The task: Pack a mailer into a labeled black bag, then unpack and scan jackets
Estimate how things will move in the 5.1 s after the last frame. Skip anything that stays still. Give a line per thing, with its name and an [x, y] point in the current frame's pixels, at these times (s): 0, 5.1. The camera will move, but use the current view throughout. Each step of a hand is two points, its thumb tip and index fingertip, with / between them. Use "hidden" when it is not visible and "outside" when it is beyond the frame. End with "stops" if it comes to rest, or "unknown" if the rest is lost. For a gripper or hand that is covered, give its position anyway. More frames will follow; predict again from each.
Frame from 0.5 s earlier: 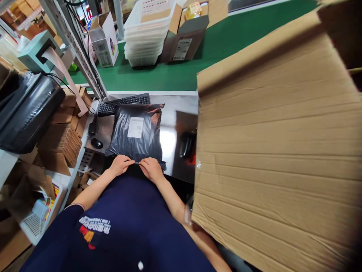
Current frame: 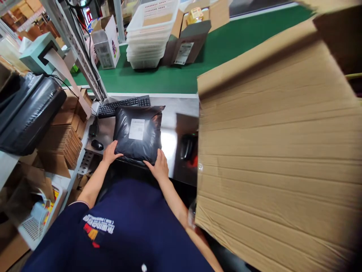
left hand: [122, 154]/[117, 141] [118, 136]/[120, 135]
right hand: [145, 159]/[159, 149] [140, 170]/[141, 159]

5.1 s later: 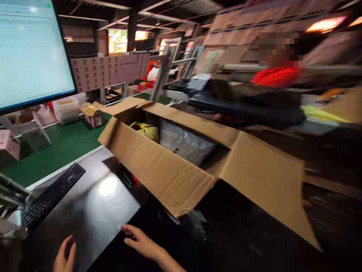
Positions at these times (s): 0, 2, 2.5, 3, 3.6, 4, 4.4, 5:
yellow plastic bag: [146, 132] [146, 135] [101, 201] [105, 189] [97, 203] [96, 214] [92, 207] [93, 197]
maroon jacket: hidden [168, 96] hidden hidden [98, 216] [94, 212] [91, 208] [92, 193]
right hand: [127, 244]/[117, 230] [142, 89]/[145, 90] [79, 159]/[78, 154] [87, 150]/[86, 151] [102, 212]/[99, 209] [98, 263]/[95, 264] [92, 228]/[88, 226] [96, 187]/[94, 184]

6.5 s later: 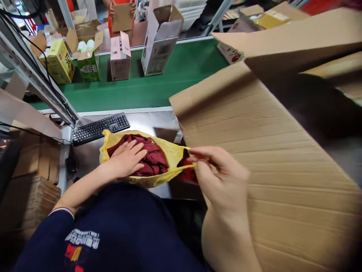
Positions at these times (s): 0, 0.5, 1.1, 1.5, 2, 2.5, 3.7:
yellow plastic bag: [139, 159] [134, 159] [139, 175] [139, 172] [136, 158] [138, 162] [134, 152]
maroon jacket: [141, 156] [132, 156] [140, 175] [142, 179] [136, 155] [141, 157] [134, 145]
left hand: [141, 167]/[146, 155] [111, 167]/[106, 169] [126, 176]/[142, 167] [121, 190]/[137, 181] [117, 173]/[119, 169] [133, 157]/[137, 154] [129, 165]/[132, 157]
right hand: [196, 158]/[187, 151] [148, 160]/[146, 147] [154, 175]/[153, 176] [136, 149]/[134, 134] [143, 181]/[129, 171] [152, 200]/[151, 206] [155, 184]/[158, 186]

